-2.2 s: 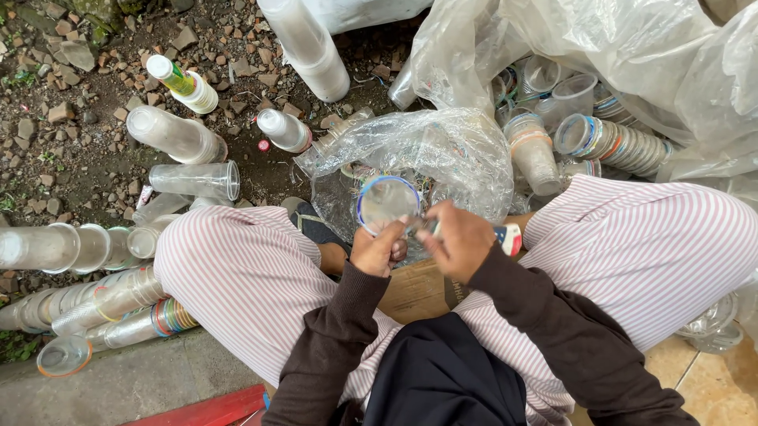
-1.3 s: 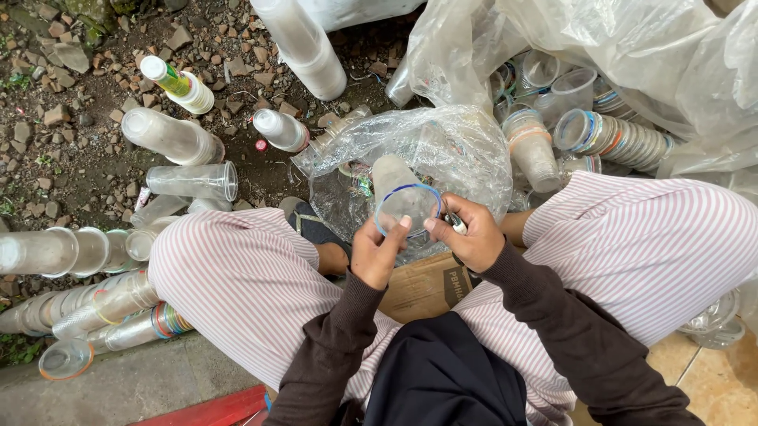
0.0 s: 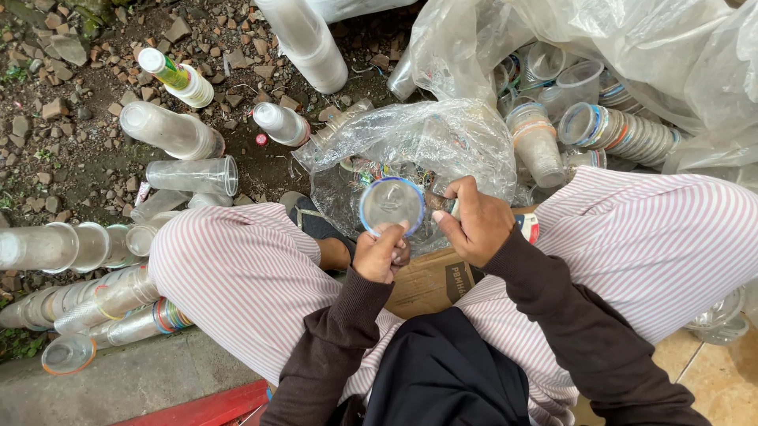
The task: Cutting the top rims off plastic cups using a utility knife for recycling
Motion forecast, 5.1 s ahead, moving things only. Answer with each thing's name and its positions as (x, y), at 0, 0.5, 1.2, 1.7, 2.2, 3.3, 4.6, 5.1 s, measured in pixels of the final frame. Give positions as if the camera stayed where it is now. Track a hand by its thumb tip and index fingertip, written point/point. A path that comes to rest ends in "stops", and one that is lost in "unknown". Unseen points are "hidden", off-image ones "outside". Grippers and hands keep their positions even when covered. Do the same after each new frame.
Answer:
clear plastic cup with blue-purple rim: (391, 206) (376, 205) (411, 206) (411, 195) (410, 194) (386, 208) (415, 189) (396, 185)
utility knife with red, white and blue handle: (480, 215) (459, 204) (467, 213) (463, 213) (468, 227) (504, 180) (467, 228) (451, 225)
left hand: (403, 225)/(396, 244) (393, 218)/(396, 239) (423, 228)/(414, 253) (421, 219)/(418, 242) (414, 214)/(414, 238) (400, 228)/(398, 250) (434, 225)/(425, 200) (413, 211)/(418, 222)
right hand: (441, 214)/(451, 197) (448, 206)/(452, 193) (432, 211)/(446, 196) (439, 207)/(454, 213) (433, 211)/(443, 216) (471, 171)/(492, 159) (441, 215)/(441, 223) (425, 226)/(436, 207)

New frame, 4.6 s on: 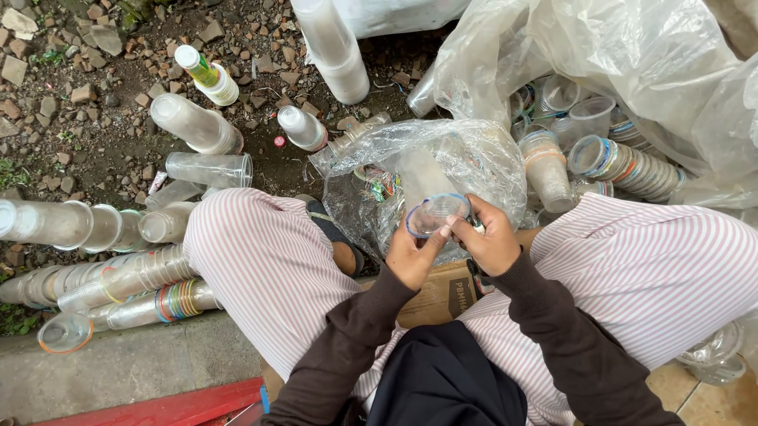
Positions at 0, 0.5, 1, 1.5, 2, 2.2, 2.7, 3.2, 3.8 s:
clear plastic cup with blue-purple rim: (429, 195) (409, 192) (404, 198) (421, 196) (407, 199) (396, 201) (393, 196) (401, 210) (402, 206)
utility knife with red, white and blue handle: (477, 237) (462, 233) (477, 235) (470, 217) (469, 223) (463, 228) (475, 237) (515, 187) (483, 239)
left hand: (444, 232)/(437, 208) (424, 218)/(427, 230) (419, 222)/(420, 238) (431, 220)/(424, 236) (420, 224)/(420, 214) (421, 223)/(421, 217) (417, 219)/(410, 219) (418, 237)/(414, 240) (419, 227)/(409, 232)
right hand: (453, 223)/(452, 230) (437, 232)/(449, 214) (439, 231)/(451, 212) (444, 212)/(455, 214) (439, 217)/(447, 216) (428, 228)/(442, 208) (435, 231)/(446, 217) (489, 179)/(505, 164) (446, 235)/(446, 209)

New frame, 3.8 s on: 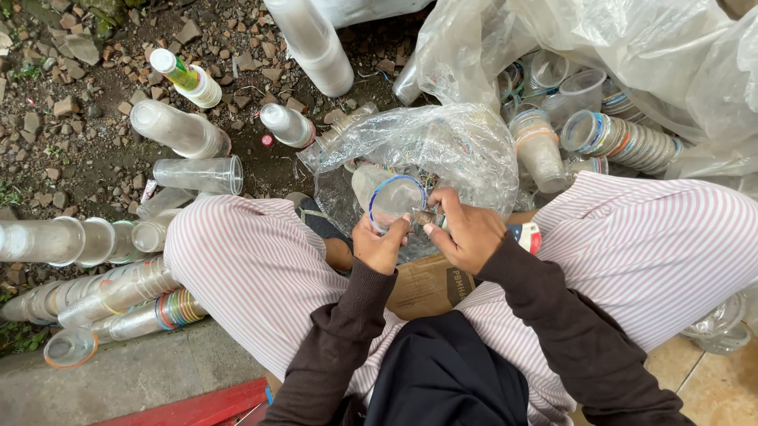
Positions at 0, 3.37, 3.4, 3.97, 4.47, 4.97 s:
utility knife with red, white and blue handle: (474, 228) hidden hidden (674, 55) (697, 137) (708, 134)
stack of nested cups with multicoloured rims: (634, 143) (634, 143) (634, 143) (634, 143) (707, 112) (675, 116)
short stack of clear cups with light blue rims: (585, 133) (585, 133) (585, 133) (585, 133) (631, 116) (633, 113)
left hand: (408, 219)/(398, 225) (253, 247)/(232, 269) (260, 242)/(238, 261) (305, 260)/(286, 255) unknown
right hand: (436, 226)/(435, 199) outside outside (658, 61)/(658, 59) (625, 106)/(635, 103) (646, 103)/(652, 101)

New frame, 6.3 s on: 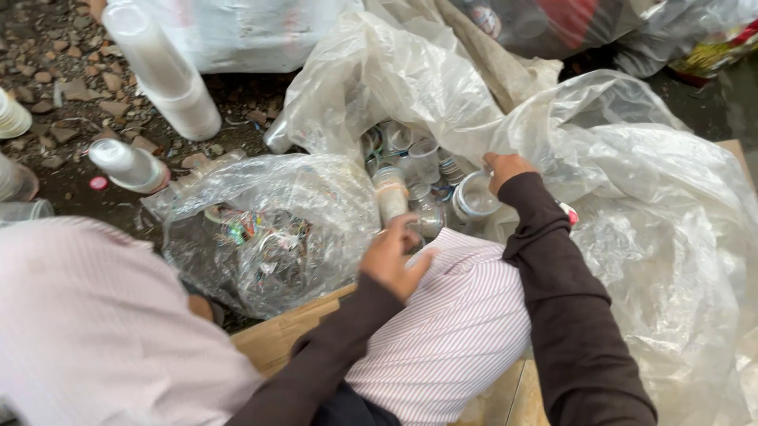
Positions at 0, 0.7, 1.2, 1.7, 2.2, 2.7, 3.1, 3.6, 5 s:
utility knife with red, white and blue handle: (557, 207) (514, 168) (510, 152) (465, 178) (470, 176) (481, 218) (466, 146) (456, 175) (385, 233)
clear plastic cup with white patterned rim: hidden hidden (441, 202) (453, 204) (440, 196) (415, 225) (388, 241) (402, 230) (320, 221)
stack of nested cups with multicoloured rims: (477, 201) (450, 192) (449, 215) (459, 212) (450, 205) (448, 190) (464, 169) stops
short stack of clear cups with light blue rims: (477, 193) (475, 190) (466, 182) stops
left hand: (427, 257)/(412, 223) (477, 219)/(456, 172) (461, 216)/(431, 183) (466, 226)/(439, 175) (465, 209)/(445, 180) (437, 187)/(429, 191) (398, 220)/(397, 205) (419, 263)/(399, 195) (343, 224)/(332, 233)
right hand: (494, 178)/(487, 165) (499, 167)/(504, 167) (497, 155)/(497, 148) (451, 190)/(449, 181) (453, 189)/(456, 189) (442, 190)/(444, 194) (457, 156)/(459, 155) (434, 170)/(429, 160) (365, 248)/(361, 225)

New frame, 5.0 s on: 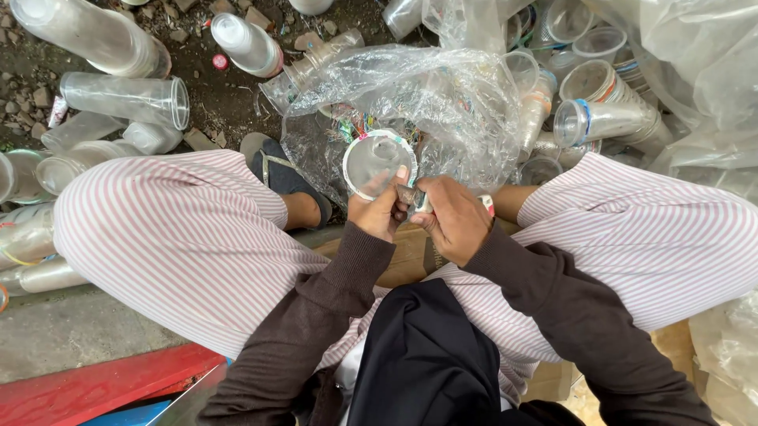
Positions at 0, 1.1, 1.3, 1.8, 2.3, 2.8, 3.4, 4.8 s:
utility knife with red, white and blue handle: (441, 202) (448, 196) (458, 193) (471, 169) (460, 189) (450, 193) (444, 210) (436, 208)
clear plastic cup with white patterned rim: (380, 163) (384, 171) (385, 173) (373, 177) (392, 164) (412, 166) (392, 175) (385, 176)
left hand: (404, 173)/(395, 176) (406, 178)/(401, 201) (404, 184)/(396, 207) (393, 192)/(376, 208) (398, 180)/(389, 200) (427, 199)/(425, 183) (397, 187)/(391, 196) (386, 189)/(377, 199)
right hand: (411, 218)/(417, 185) (407, 230)/(416, 185) (412, 226)/(421, 181) (444, 172)/(447, 160) (426, 191)/(433, 199) (422, 193)/(429, 198) (414, 211)/(419, 187) (406, 209)/(415, 193)

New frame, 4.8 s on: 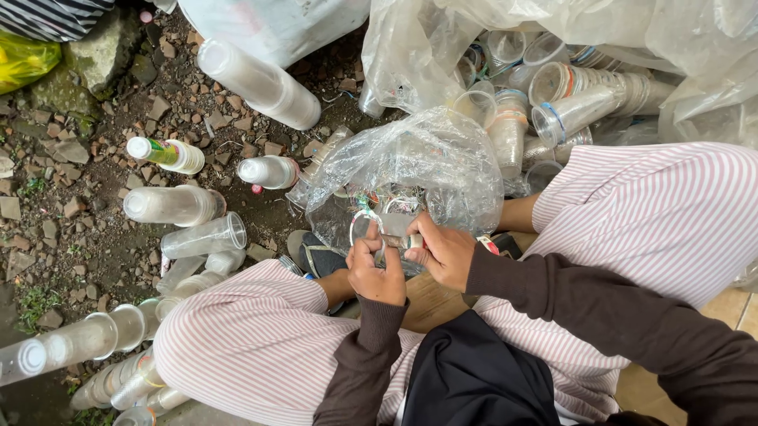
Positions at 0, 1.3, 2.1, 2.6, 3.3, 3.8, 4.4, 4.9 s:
utility knife with red, white and blue handle: (436, 243) (434, 241) (431, 236) (434, 239) (428, 226) (430, 231) (430, 231) (427, 213)
left hand: (389, 241)/(383, 252) (399, 242)/(391, 247) (386, 231)/(382, 238) (386, 231)/(384, 240) (393, 236)/(391, 242) (388, 232)/(386, 241) (400, 236)/(394, 247) (411, 242)/(389, 225)
right hand: (407, 254)/(414, 236) (412, 232)/(408, 226) (411, 235)/(414, 226) (409, 244)/(415, 232) (406, 226)/(412, 215) (409, 232)/(415, 225) (410, 233)/(414, 223) (412, 207)/(411, 204)

